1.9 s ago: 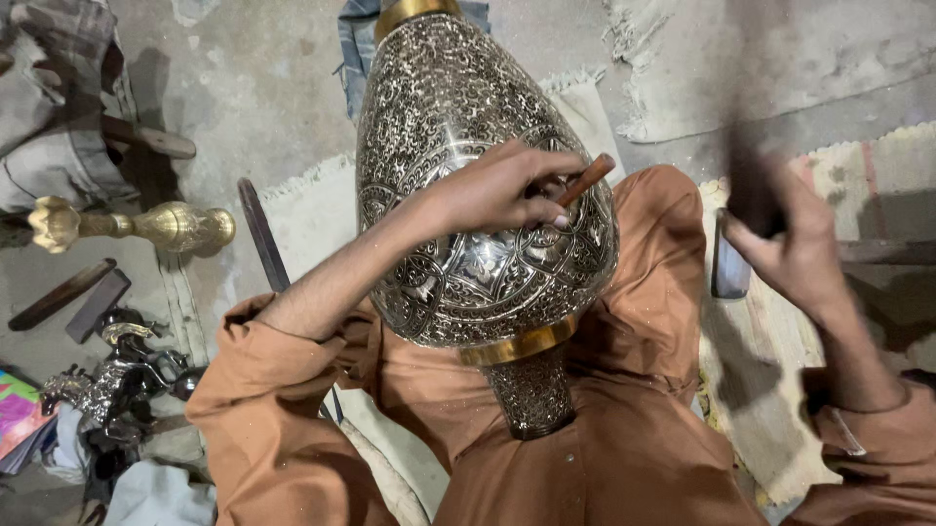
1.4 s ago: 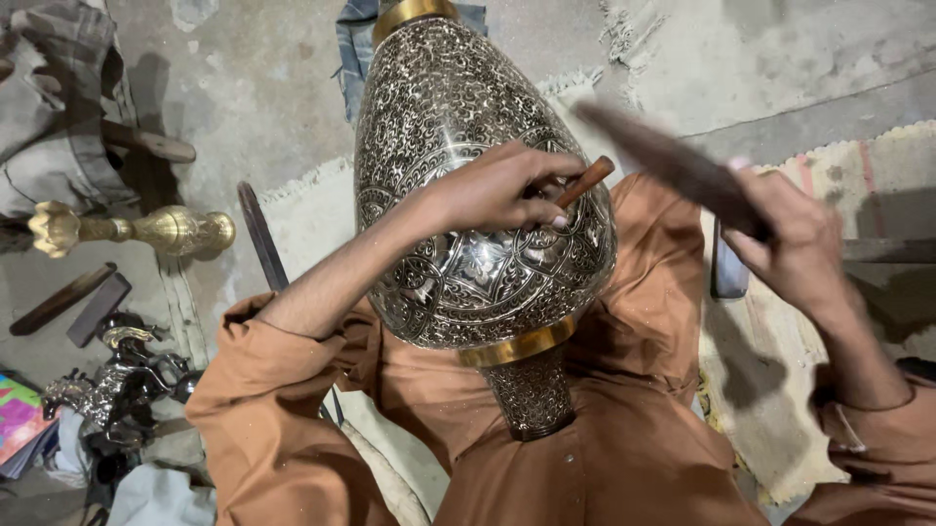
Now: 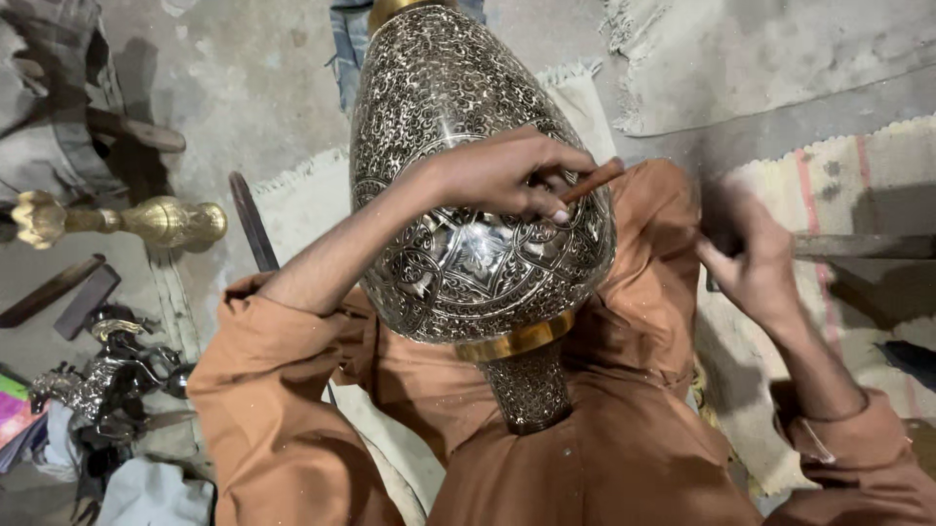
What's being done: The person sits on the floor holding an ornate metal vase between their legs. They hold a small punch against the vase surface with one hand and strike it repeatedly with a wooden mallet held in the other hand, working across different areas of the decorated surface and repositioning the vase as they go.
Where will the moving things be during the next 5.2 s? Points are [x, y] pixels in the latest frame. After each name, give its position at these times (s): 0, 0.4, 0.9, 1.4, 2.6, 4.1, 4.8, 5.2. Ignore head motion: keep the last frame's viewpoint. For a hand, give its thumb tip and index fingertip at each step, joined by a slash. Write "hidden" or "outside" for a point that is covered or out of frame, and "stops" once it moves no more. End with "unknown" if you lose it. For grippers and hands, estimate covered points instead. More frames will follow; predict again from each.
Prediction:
small orange-handled punch: [589, 183] [601, 173] [596, 181] [598, 179] [597, 204] stops
dark wooden mallet stick: [721, 190] [722, 177] [823, 157] [682, 181] [686, 198] [737, 232] [670, 201] [740, 197]
left hand: [569, 219]/[592, 192] [580, 208]/[589, 188] [568, 218]/[580, 196] [571, 213]/[586, 198] [577, 243]/[594, 215] [574, 238]/[590, 220] [571, 243]/[590, 224] [574, 240]/[608, 215]
right hand: [693, 238]/[720, 186] [702, 261]/[755, 207] [721, 238]/[813, 186] [695, 243]/[722, 220] [716, 272]/[758, 207] [713, 250]/[758, 220] [695, 263]/[722, 200] [713, 249]/[801, 193]

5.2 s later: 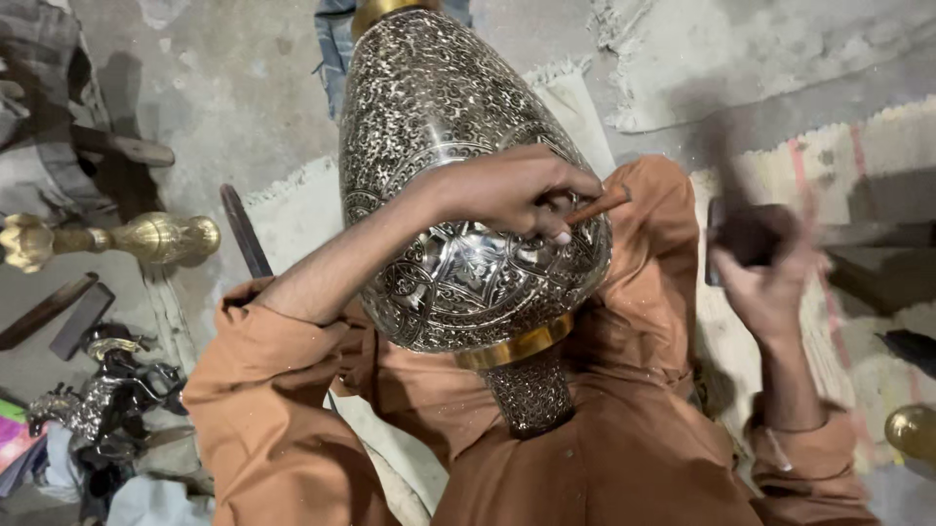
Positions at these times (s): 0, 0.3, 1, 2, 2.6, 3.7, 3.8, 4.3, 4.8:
small orange-handled punch: [597, 206] [602, 207] [605, 214] [600, 199] [595, 197] [603, 199] [603, 199] [600, 177] [595, 175]
dark wooden mallet stick: [736, 190] [802, 164] [687, 219] [679, 207] [675, 202] [702, 194] [704, 215] [689, 199] [783, 131]
left hand: [571, 240]/[604, 213] [570, 237]/[596, 219] [573, 237]/[609, 222] [574, 230]/[580, 216] [572, 228]/[574, 214] [572, 229]/[584, 216] [573, 231]/[584, 216] [578, 215]/[574, 195] [579, 216]/[573, 198]
right hand: [710, 242]/[797, 184] [721, 240]/[814, 199] [695, 269]/[725, 215] [713, 271]/[743, 217] [689, 255]/[708, 200] [692, 266]/[739, 206] [698, 270]/[736, 216] [693, 275]/[742, 213] [717, 231]/[790, 170]

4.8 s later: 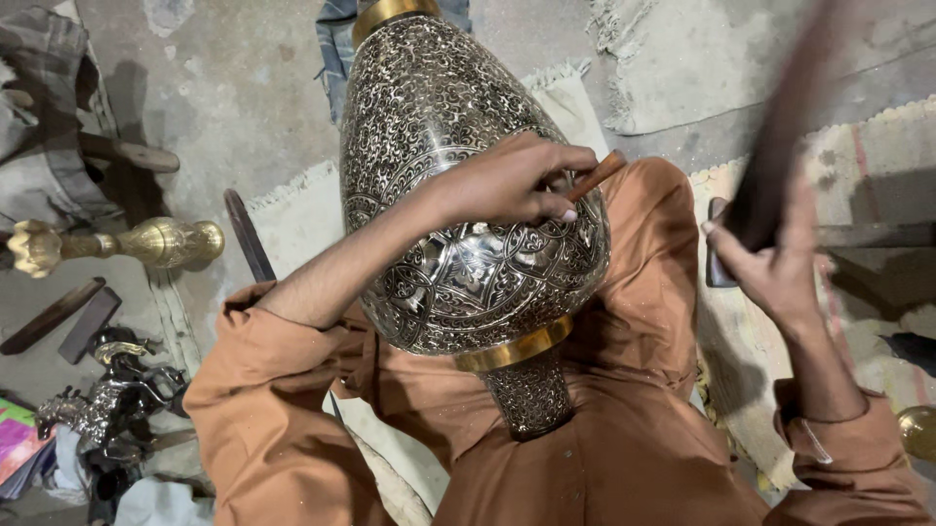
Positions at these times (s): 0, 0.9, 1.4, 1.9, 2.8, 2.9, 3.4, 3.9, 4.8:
dark wooden mallet stick: [782, 131] [782, 126] [666, 170] [724, 200] [824, 129] [752, 125] [785, 160] [805, 135] [746, 153]
right hand: [718, 232]/[790, 171] [712, 208]/[809, 150] [697, 241]/[717, 187] [690, 228]/[719, 182] [723, 205]/[806, 146] [715, 208]/[813, 136] [709, 220]/[809, 162] [718, 206]/[811, 153] [699, 235]/[772, 183]

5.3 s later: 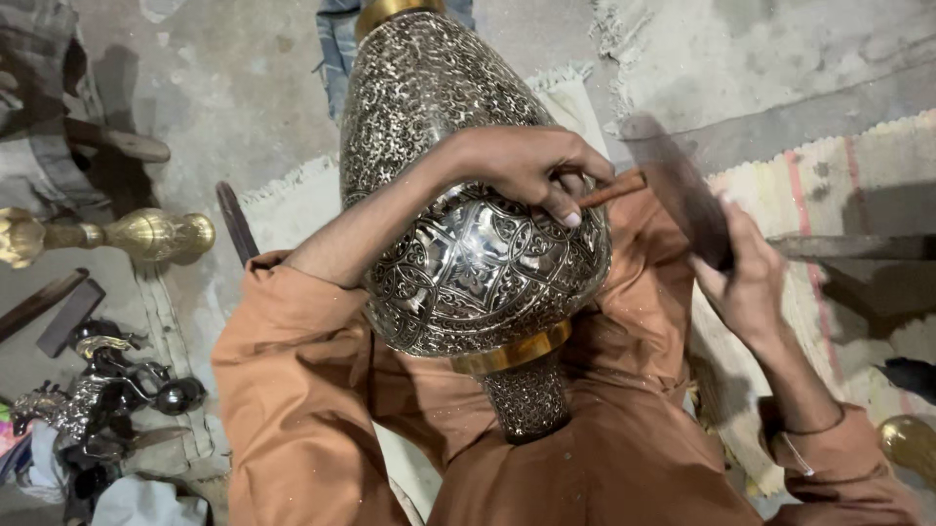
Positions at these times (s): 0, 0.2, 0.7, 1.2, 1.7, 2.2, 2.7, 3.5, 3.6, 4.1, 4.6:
small orange-handled punch: [610, 190] [611, 190] [604, 121] [474, 151] [569, 195] [570, 196] stops
dark wooden mallet stick: [682, 193] [683, 193] [724, 178] [692, 181] [770, 170] [667, 186] [788, 123] [709, 158] [763, 136] [691, 179] [770, 151]
left hand: [573, 225]/[576, 210] [574, 225]/[585, 210] [593, 176]/[600, 153] [487, 205]/[484, 174] [561, 234]/[589, 181] [564, 225]/[568, 214] [561, 229]/[570, 209] [564, 233]/[572, 212] [566, 232]/[573, 210] [563, 237]/[567, 210] [565, 243]/[569, 208]
right hand: [686, 255]/[718, 197] [686, 258]/[720, 203] [699, 254]/[757, 201] [655, 266]/[671, 252] [688, 266]/[713, 231] [706, 253]/[723, 203] [718, 220]/[766, 156] [697, 227]/[769, 147] [690, 225]/[751, 164] [683, 235]/[721, 186] [696, 220]/[735, 203]

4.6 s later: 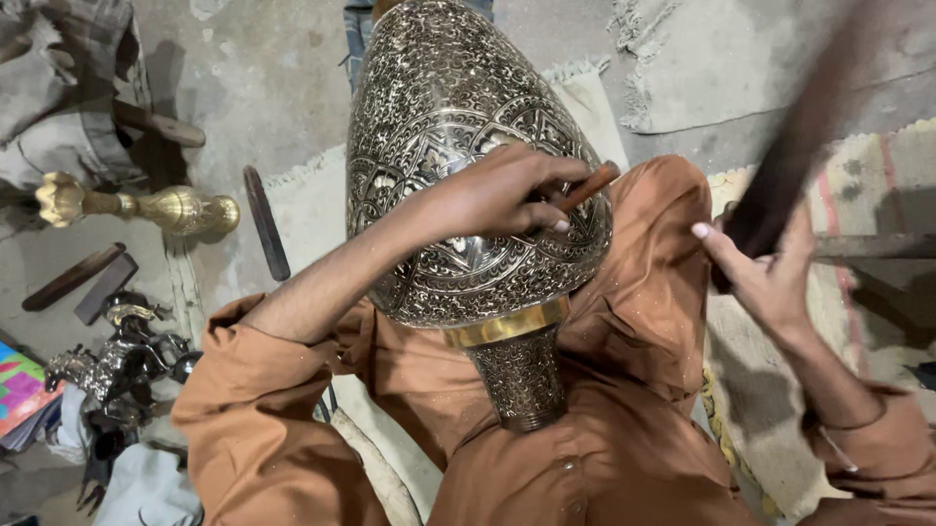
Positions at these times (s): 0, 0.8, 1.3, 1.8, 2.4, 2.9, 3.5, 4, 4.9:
dark wooden mallet stick: [793, 146] [713, 188] [820, 156] [813, 155] [727, 168] [695, 171] [761, 146] [677, 175] [817, 165]
left hand: [572, 233]/[578, 197] [571, 235]/[601, 189] [571, 237]/[594, 197] [567, 241]/[594, 199] [567, 238]/[586, 202] [569, 240]/[595, 199] [568, 239]/[576, 208] [562, 240]/[580, 206] [555, 241]/[558, 212]
right hand: [712, 217]/[756, 200] [694, 236]/[737, 200] [722, 218]/[764, 183] [704, 222]/[753, 181] [685, 221]/[740, 177] [692, 216]/[720, 182] [699, 199]/[763, 160] [694, 220]/[719, 187] [711, 206]/[759, 165]

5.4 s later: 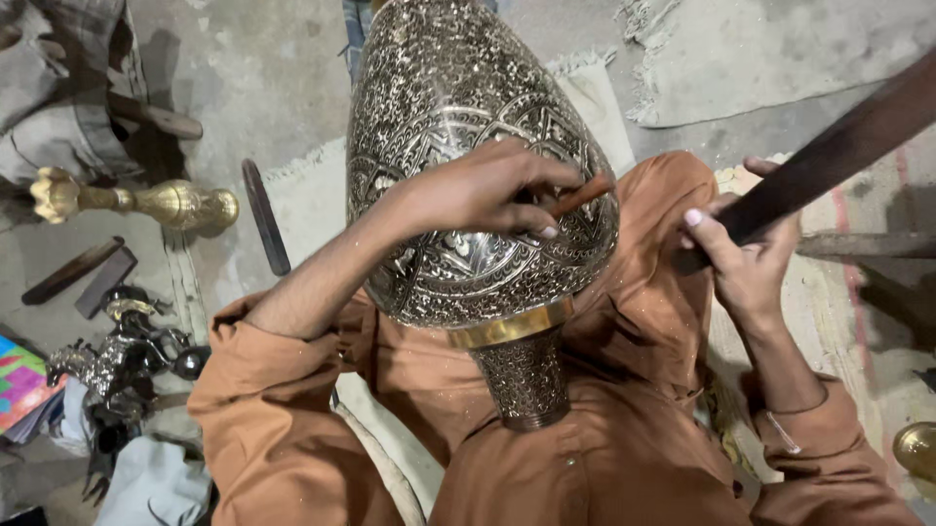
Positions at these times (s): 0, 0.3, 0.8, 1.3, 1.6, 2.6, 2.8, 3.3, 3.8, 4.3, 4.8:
dark wooden mallet stick: [822, 161] [721, 203] [734, 166] [817, 151] [718, 197] [670, 180] [743, 182] [779, 155] [818, 172] [812, 172] [664, 205]
left hand: [562, 239]/[562, 212] [557, 236]/[562, 210] [554, 241]/[568, 214] [552, 240]/[566, 208] [553, 235]/[566, 205] [551, 237]/[562, 207] [552, 240]/[583, 198] [550, 236]/[562, 209] [554, 240]/[586, 197] [547, 241]/[572, 213] [548, 242]/[580, 215]
right hand: [709, 210]/[752, 168] [670, 218]/[707, 179] [689, 216]/[748, 171] [698, 209]/[742, 161] [687, 214]/[709, 173] [703, 213]/[713, 177] [685, 212]/[711, 181] [697, 200]/[730, 181] [716, 196]/[774, 149] [692, 220]/[740, 176] [688, 227]/[700, 186]

